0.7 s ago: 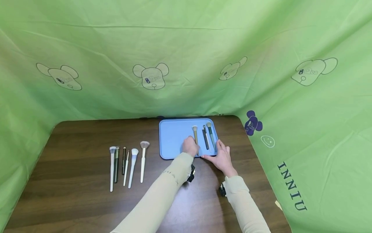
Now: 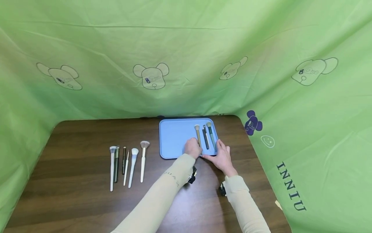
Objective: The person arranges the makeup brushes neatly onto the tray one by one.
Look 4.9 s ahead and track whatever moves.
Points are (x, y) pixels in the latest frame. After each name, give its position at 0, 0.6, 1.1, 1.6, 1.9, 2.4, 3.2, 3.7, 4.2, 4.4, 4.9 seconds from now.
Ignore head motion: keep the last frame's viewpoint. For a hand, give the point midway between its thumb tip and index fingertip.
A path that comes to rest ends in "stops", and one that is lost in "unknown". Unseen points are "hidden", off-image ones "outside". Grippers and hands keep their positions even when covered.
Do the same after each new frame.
left hand: (204, 148) (206, 147) (204, 143) (197, 133) (191, 132) (179, 129) (152, 132) (130, 139) (118, 149) (114, 154) (112, 161)

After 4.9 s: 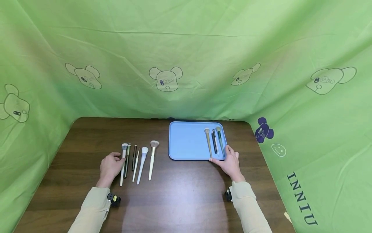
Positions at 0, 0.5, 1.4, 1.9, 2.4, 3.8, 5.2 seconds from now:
white makeup brush with flat gray bristles: (123, 164) (123, 164) (122, 159) (124, 158) (124, 158) (150, 148) (171, 147)
left hand: (124, 158) (125, 161) (124, 155) (125, 155) (126, 155) (152, 145) (174, 144)

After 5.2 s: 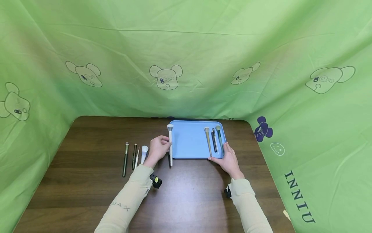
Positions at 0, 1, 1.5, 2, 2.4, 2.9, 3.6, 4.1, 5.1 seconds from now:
white makeup brush with flat gray bristles: (171, 145) (183, 141) (188, 140) (192, 139) (197, 136) (201, 128) (204, 130) (203, 137) (203, 140)
left hand: (173, 142) (186, 138) (191, 137) (196, 136) (200, 133) (205, 126) (207, 129) (206, 136) (206, 140)

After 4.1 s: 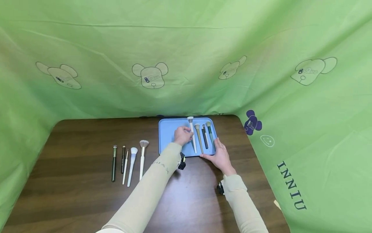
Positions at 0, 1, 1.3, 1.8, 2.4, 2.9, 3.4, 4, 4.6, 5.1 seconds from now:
left hand: (197, 133) (197, 137) (197, 138) (196, 126) (192, 121) (182, 123) (158, 131) (127, 147) (111, 163) (116, 166)

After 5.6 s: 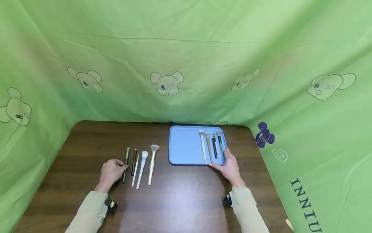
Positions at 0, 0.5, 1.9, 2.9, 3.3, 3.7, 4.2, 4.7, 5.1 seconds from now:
dark green makeup brush with silver ferrule: (126, 165) (128, 161) (156, 153) (178, 151) (181, 150) (184, 147) (190, 145) (195, 143) (198, 142)
left hand: (127, 168) (130, 164) (159, 156) (181, 153) (184, 153) (188, 151) (194, 148) (199, 145) (202, 145)

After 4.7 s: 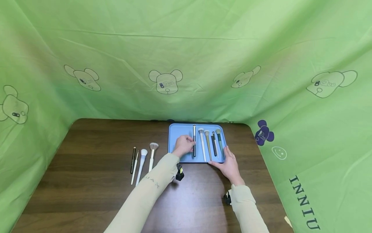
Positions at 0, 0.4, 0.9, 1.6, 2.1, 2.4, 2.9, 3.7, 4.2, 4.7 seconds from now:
dark green makeup brush with silver ferrule: (194, 141) (197, 141) (197, 146) stops
left hand: (198, 143) (201, 143) (201, 148) (201, 149) (203, 149) (203, 149) (200, 143) (189, 135) (178, 133) (167, 134)

